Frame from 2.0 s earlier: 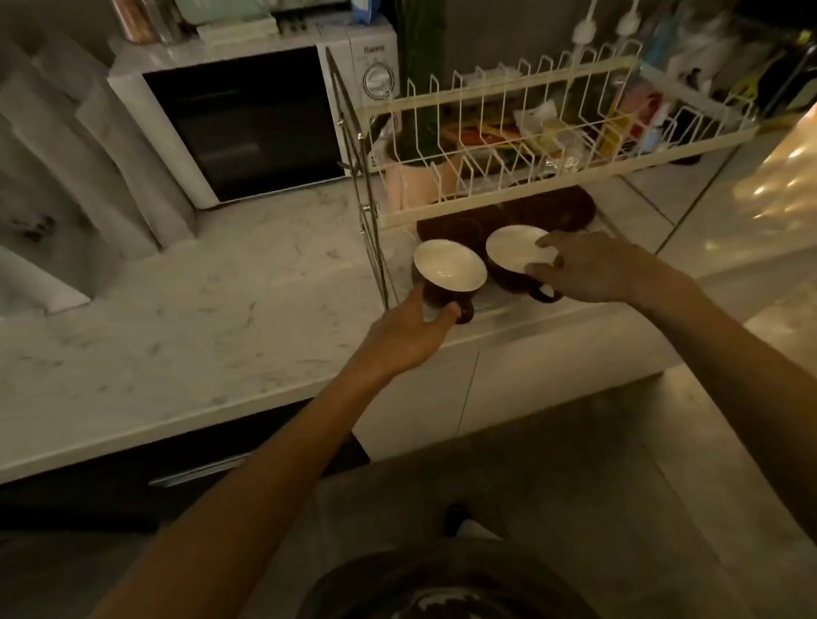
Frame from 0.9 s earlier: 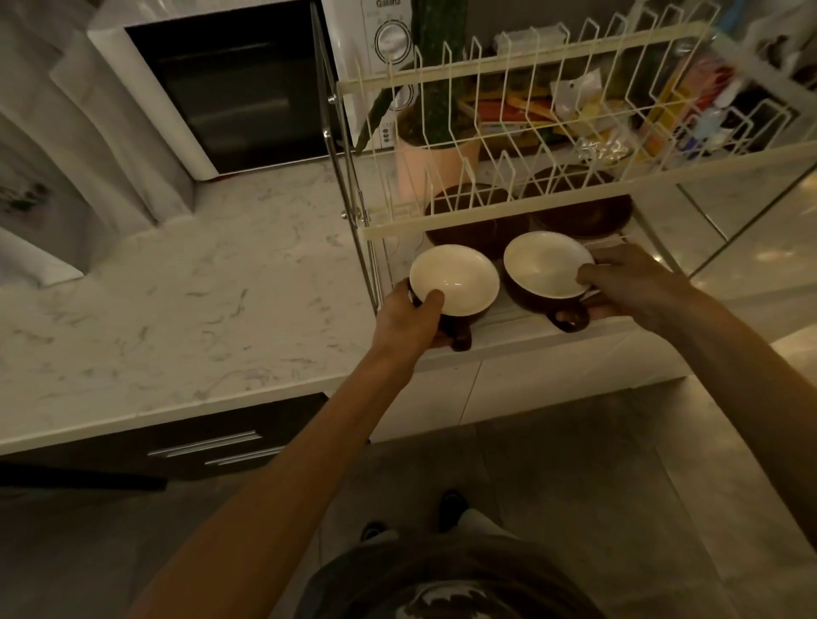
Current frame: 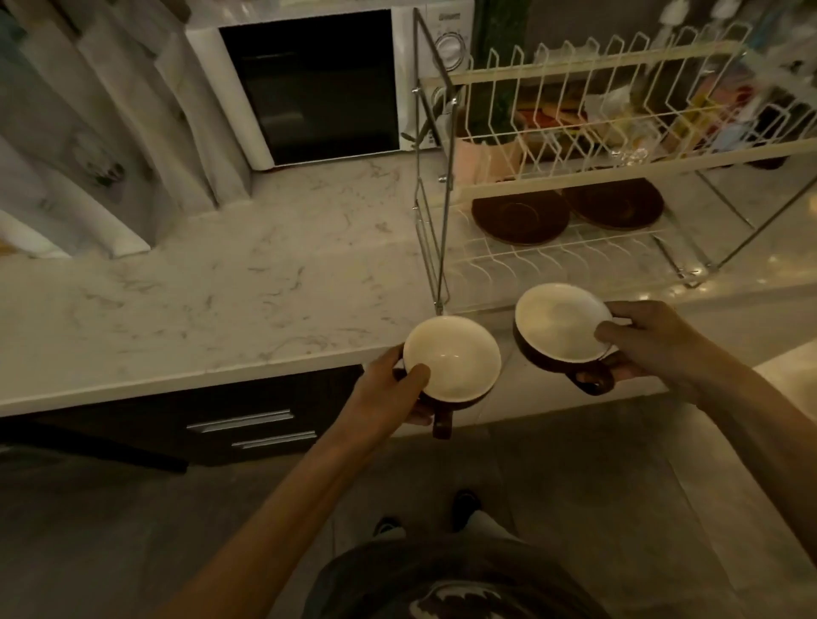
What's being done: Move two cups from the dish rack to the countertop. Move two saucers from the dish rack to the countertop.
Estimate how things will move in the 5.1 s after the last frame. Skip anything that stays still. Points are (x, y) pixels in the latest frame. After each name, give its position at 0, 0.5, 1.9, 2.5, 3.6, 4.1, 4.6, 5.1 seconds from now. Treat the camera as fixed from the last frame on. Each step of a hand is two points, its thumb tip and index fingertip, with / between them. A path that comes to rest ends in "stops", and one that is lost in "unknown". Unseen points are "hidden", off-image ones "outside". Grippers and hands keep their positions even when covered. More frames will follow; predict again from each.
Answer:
brown cup with white interior: (451, 365) (297, 371) (194, 268) (191, 264) (164, 258) stops
brown cup with white interior: (562, 329) (411, 351) (278, 243) (270, 242) (234, 239) stops
left hand: (426, 369)/(421, 340) (265, 385)/(264, 365) (171, 275)/(172, 271) (167, 271)/(167, 267) (138, 262)/(138, 262) (152, 282)/(137, 270) (298, 330)/(304, 293) (481, 371)/(494, 322)
right hand: (595, 336)/(582, 310) (441, 344)/(426, 321) (298, 245)/(302, 243) (288, 245)/(294, 241) (246, 233)/(261, 246) (265, 242)/(287, 240) (322, 319)/(324, 285) (511, 329)/(506, 291)

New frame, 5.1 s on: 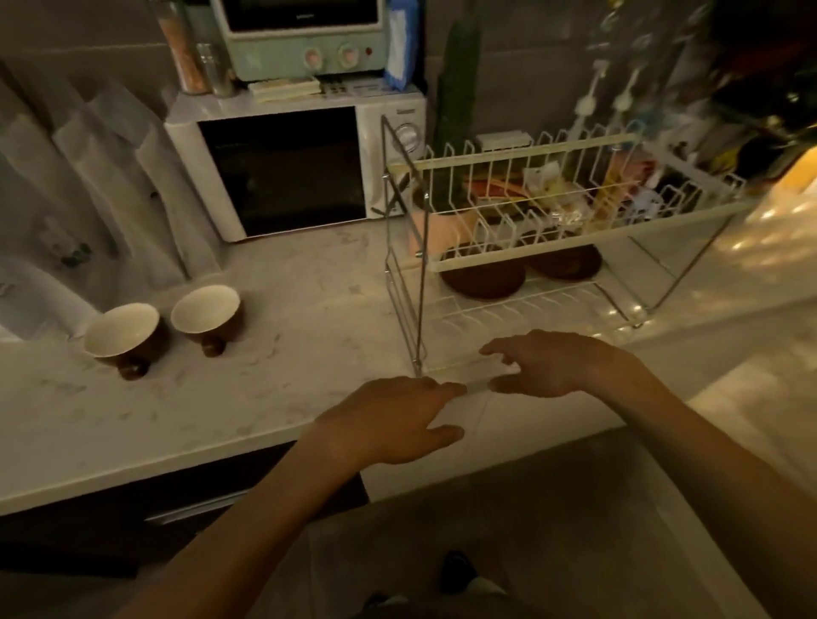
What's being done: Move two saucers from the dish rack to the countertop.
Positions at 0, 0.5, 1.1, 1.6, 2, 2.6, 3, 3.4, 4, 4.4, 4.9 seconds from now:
brown saucer: (483, 273) (483, 273) (483, 273) (478, 271) (481, 273) (518, 324) (479, 384) (403, 420) (302, 365) (316, 314) (315, 299)
left hand: (465, 426)/(471, 378) (502, 298)/(467, 270) (463, 271)/(445, 271) (452, 287)/(458, 279) (468, 273)/(472, 266) (499, 337)/(485, 306) (445, 404)/(435, 364) (359, 444)/(350, 405) (244, 381)/(247, 366) (273, 332)/(271, 314) (277, 315)/(275, 300)
right hand: (486, 382)/(477, 346) (529, 292)/(531, 265) (515, 270)/(520, 273) (513, 280)/(518, 279) (519, 267)/(520, 266) (548, 298)/(543, 299) (517, 362)/(512, 364) (437, 395)/(435, 401) (339, 357)/(338, 351) (352, 311)/(356, 300) (344, 301)/(352, 290)

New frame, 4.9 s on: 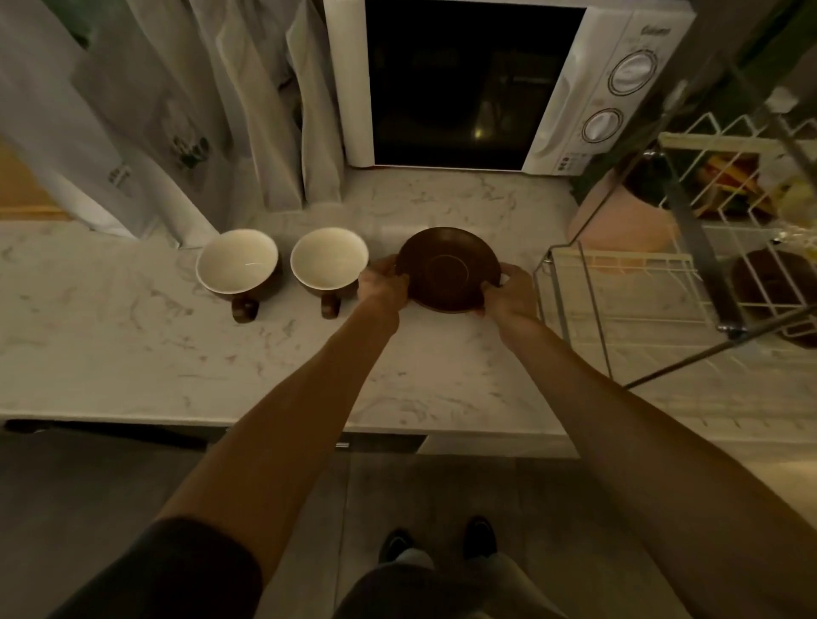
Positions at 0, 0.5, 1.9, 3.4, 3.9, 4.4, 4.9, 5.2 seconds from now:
brown saucer: (781, 296) (781, 296) (781, 296) hidden hidden (759, 317) (743, 384) (722, 444)
left hand: (404, 283)/(402, 260) (404, 274)/(400, 258) (541, 503)/(555, 434) unknown
right hand: (484, 283)/(492, 268) (480, 280)/(487, 266) (596, 495)/(575, 417) unknown

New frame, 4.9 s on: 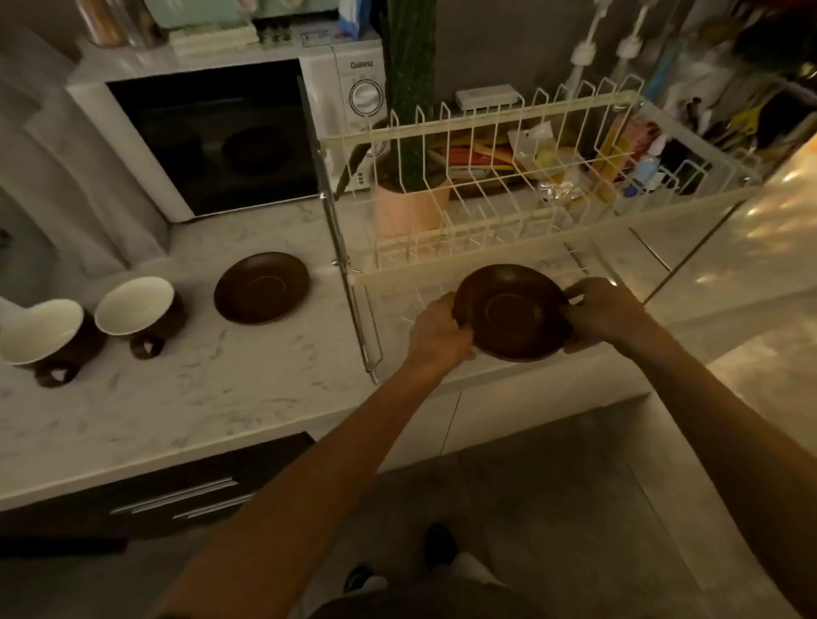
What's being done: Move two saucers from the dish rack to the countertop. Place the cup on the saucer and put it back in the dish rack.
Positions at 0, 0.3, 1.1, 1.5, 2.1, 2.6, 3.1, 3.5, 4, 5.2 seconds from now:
brown cup with white interior: (139, 313) (139, 313) (139, 313) (139, 313) (139, 313) (139, 313) (139, 313) (139, 313) (140, 297) (252, 270)
brown saucer: (512, 313) (485, 370) (319, 459) (259, 410) (275, 376) (271, 373) (276, 379) stops
left hand: (477, 321)/(474, 299) (445, 375)/(443, 341) (277, 476)/(272, 433) (207, 427)/(207, 386) (224, 396)/(220, 362) (196, 378)/(189, 356) (96, 342)/(98, 337) (118, 327)/(117, 322) (116, 315)/(117, 308) (239, 283)/(238, 278)
right hand: (564, 310)/(557, 303) (541, 367)/(535, 362) (375, 444)/(370, 434) (312, 396)/(303, 397) (318, 362)/(322, 357) (300, 336)/(318, 334) (166, 293)/(183, 293) (164, 297)/(180, 299) (172, 292)/(181, 287) (286, 266)/(292, 265)

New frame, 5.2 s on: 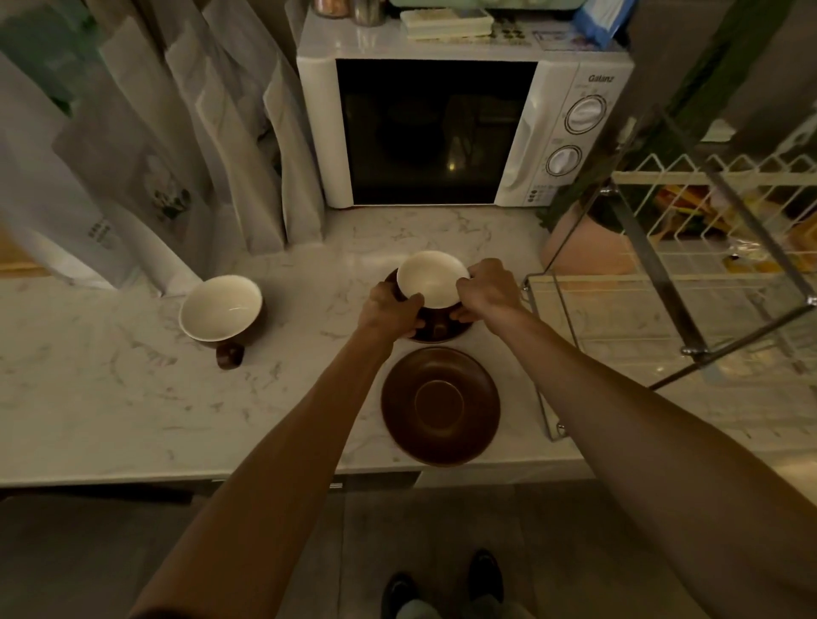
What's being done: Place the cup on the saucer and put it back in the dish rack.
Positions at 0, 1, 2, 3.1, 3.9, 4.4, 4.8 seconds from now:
brown cup with white interior: (223, 315) (223, 315) (226, 311) (318, 345) (444, 393) stops
left hand: (417, 296)/(408, 286) (346, 295)/(339, 277) (198, 310)/(180, 294) (294, 349)/(275, 321) (430, 394)/(409, 360) stops
right hand: (467, 286)/(465, 284) (385, 251)/(392, 246) (250, 296)/(255, 285) (355, 331)/(343, 315) (478, 390)/(467, 356) (478, 396)/(468, 360) (477, 389)/(469, 356)

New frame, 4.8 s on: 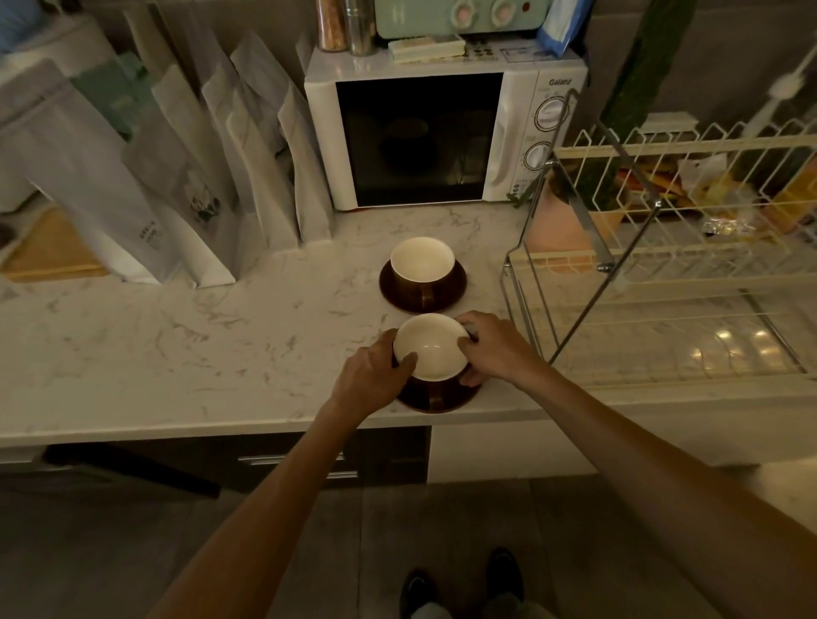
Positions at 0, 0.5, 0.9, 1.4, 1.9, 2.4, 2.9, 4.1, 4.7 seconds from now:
brown cup with white interior: (431, 351) (431, 352) (432, 353) (435, 379) (511, 438) (670, 448) (781, 366) (781, 281) (792, 279)
brown saucer: (437, 376) (437, 376) (434, 374) (436, 400) (504, 456) (647, 463) (750, 387) (767, 304) (775, 300)
left hand: (417, 349)/(402, 326) (395, 344)/(377, 336) (402, 351)/(396, 339) (403, 380)/(398, 364) (475, 436)/(467, 413) (623, 443)/(616, 422) (720, 362)/(713, 343) (744, 282)/(707, 279) (748, 278)/(733, 287)
right hand: (460, 344)/(454, 319) (455, 329)/(465, 317) (457, 337)/(457, 328) (462, 366)/(456, 352) (540, 417)/(535, 405) (687, 420)/(684, 408) (787, 346)/(796, 333) (801, 271)/(779, 286) (801, 277)/(784, 291)

